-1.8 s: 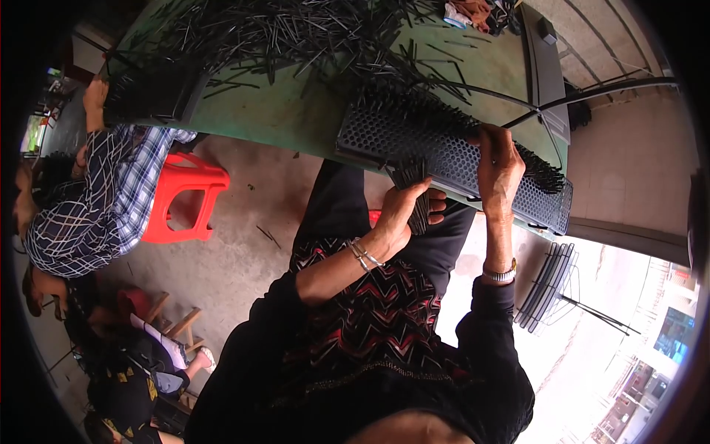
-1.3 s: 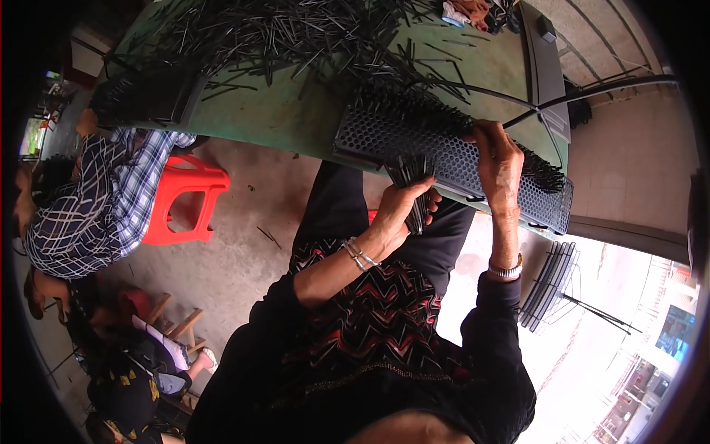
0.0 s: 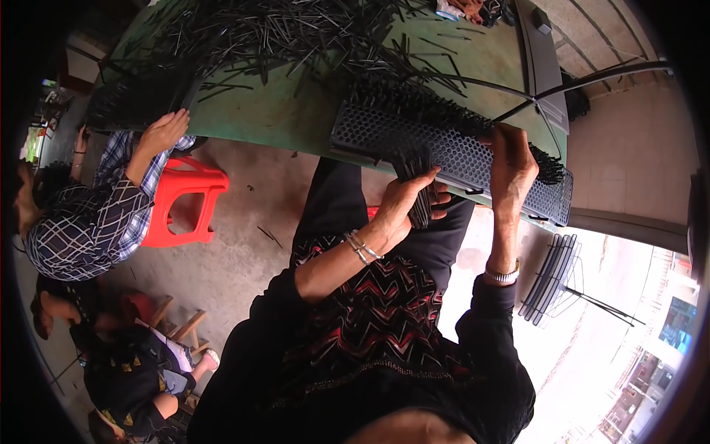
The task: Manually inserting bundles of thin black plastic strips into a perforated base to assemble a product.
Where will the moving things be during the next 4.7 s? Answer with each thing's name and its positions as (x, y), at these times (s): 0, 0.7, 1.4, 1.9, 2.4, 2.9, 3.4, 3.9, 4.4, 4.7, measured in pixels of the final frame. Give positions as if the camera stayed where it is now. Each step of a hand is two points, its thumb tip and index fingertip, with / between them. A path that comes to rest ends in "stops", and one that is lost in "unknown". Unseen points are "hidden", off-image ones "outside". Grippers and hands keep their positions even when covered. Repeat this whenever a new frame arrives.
bundle of black plastic strips: (417, 189) (421, 192) (425, 191) (425, 196) (428, 197) (427, 200) (429, 203) (425, 198) (431, 200) (435, 202)
left hand: (434, 170)/(438, 174) (438, 174)/(441, 182) (438, 172)/(442, 179) (446, 183)/(450, 188) (443, 178)/(447, 184) (443, 185)/(446, 191) (448, 186)/(448, 198) (444, 182)/(448, 189) (449, 181)/(448, 193) (457, 186)/(459, 192)
right hand: (499, 133)/(497, 126) (482, 131)/(482, 123) (478, 130)/(483, 116) (461, 171)/(456, 169) (514, 148)/(509, 145) (506, 144)/(505, 139) (495, 140)/(492, 133) (484, 139)/(483, 130) (476, 144)/(483, 125) (466, 175)/(463, 168)

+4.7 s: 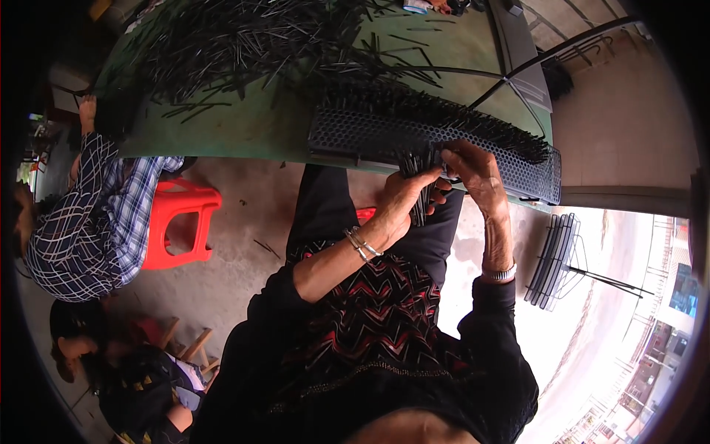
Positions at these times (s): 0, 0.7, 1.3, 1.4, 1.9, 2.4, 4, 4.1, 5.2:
bundle of black plastic strips: (418, 186) (420, 191) (421, 191) (422, 190) (421, 190) (424, 190) (429, 200) stops
left hand: (438, 167)/(442, 174) (436, 170)/(440, 178) (432, 172)/(439, 179) (433, 170)/(440, 177) (434, 168)/(444, 175) (446, 173)/(450, 183) (446, 181)/(448, 190) stops
right hand: (446, 154)/(443, 150) (495, 130)/(494, 123) (472, 130)/(472, 120) (469, 130)/(468, 119) (471, 128)/(472, 115) (451, 164)/(449, 164) (479, 129)/(482, 118) (477, 129)/(481, 117) (507, 130)/(502, 126)

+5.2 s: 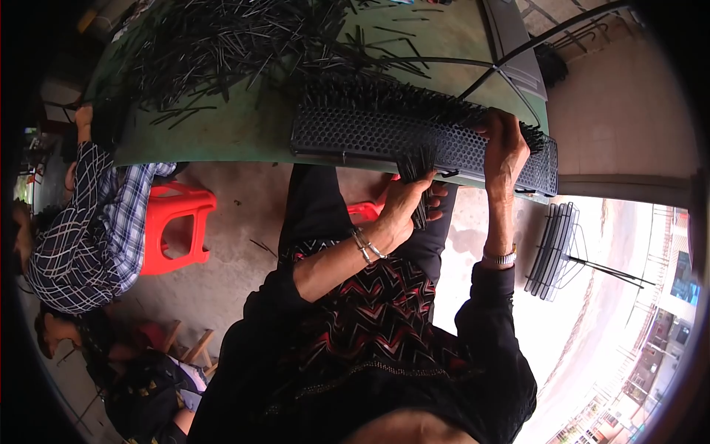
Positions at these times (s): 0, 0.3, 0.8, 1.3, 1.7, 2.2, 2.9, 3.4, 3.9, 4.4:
right hand: (495, 117)/(490, 113) (470, 115)/(472, 107) (454, 151)/(449, 149) (505, 121)/(501, 115) (503, 122)/(500, 116) (495, 120)/(492, 112) (456, 145)/(458, 130) (513, 125)/(511, 121) (510, 120)/(507, 116) (497, 123)/(495, 114)

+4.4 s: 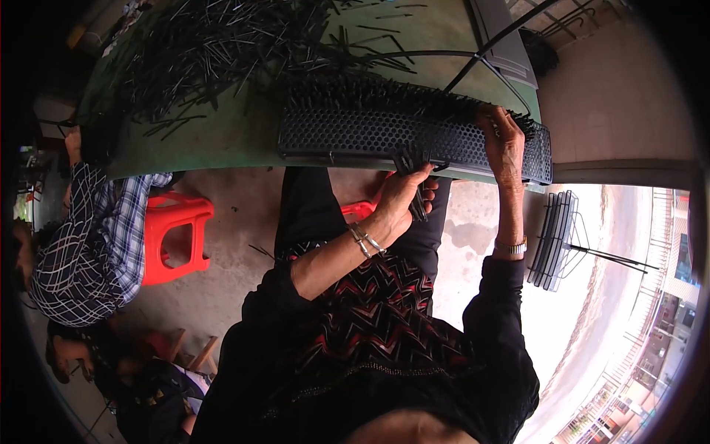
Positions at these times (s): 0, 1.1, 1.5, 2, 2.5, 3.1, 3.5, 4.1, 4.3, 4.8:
bundle of black plastic strips: (415, 183) (416, 181) (423, 184) (437, 195) (435, 190) stops
left hand: (427, 165)/(433, 170) (430, 159)/(433, 165) (440, 166)/(443, 172) (459, 185)/(459, 191) (450, 168)/(452, 179) (458, 170)/(462, 180) (459, 175)/(461, 183) (451, 172)/(456, 181) (449, 175)/(454, 183) (451, 168)/(457, 180)
right hand: (483, 115)/(481, 107) (493, 178)/(496, 170) (461, 218)/(459, 215) (495, 172)/(486, 166) (523, 135)/(521, 131) (493, 123)/(496, 114) (474, 156)/(469, 154) (510, 120)/(509, 117) (507, 115)/(505, 112) (503, 112)/(503, 107)

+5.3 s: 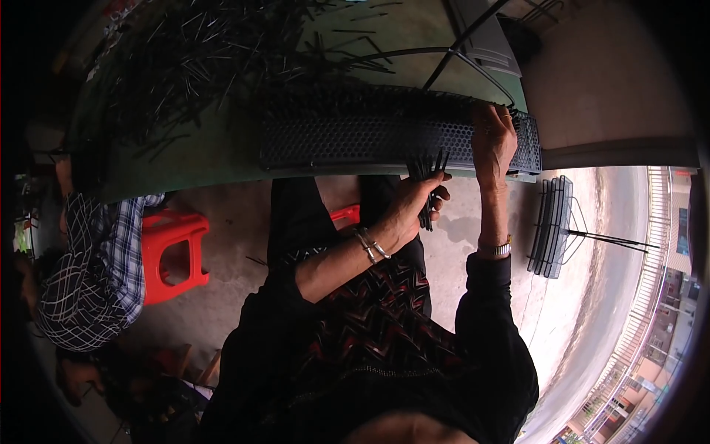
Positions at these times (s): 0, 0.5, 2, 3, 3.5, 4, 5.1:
left hand: (441, 171)/(449, 181) (447, 173)/(454, 181) (461, 181)/(462, 187) (451, 176)/(456, 184) (450, 177)/(455, 184) (450, 177)/(453, 185) (454, 170)/(458, 180)
right hand: (478, 110)/(478, 101) (455, 161)/(451, 155) (472, 167)/(468, 170) (529, 126)/(528, 124) (526, 125)/(525, 123) (523, 120)/(520, 117) (506, 126)/(507, 116)

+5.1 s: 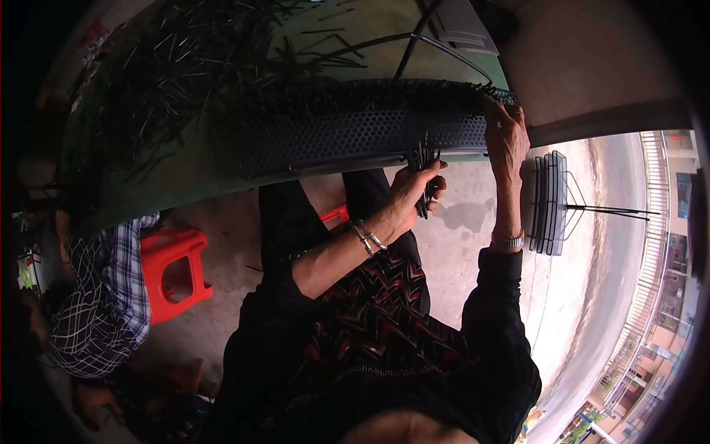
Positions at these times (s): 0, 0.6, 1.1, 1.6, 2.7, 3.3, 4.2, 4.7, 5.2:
left hand: (438, 161)/(444, 170) (443, 163)/(449, 172) (431, 164)/(435, 172) (438, 168)/(444, 178) (446, 168)/(450, 178) (449, 171)/(453, 182) (451, 165)/(452, 171) (459, 167)/(461, 175) (443, 165)/(446, 171)
right hand: (489, 109)/(490, 99) (462, 154)/(459, 152) (518, 114)/(515, 112) (515, 111)/(513, 107) (515, 114)/(512, 108) (519, 115)/(515, 108) (475, 148)/(470, 150) (480, 150)/(475, 152) (523, 115)/(521, 112)

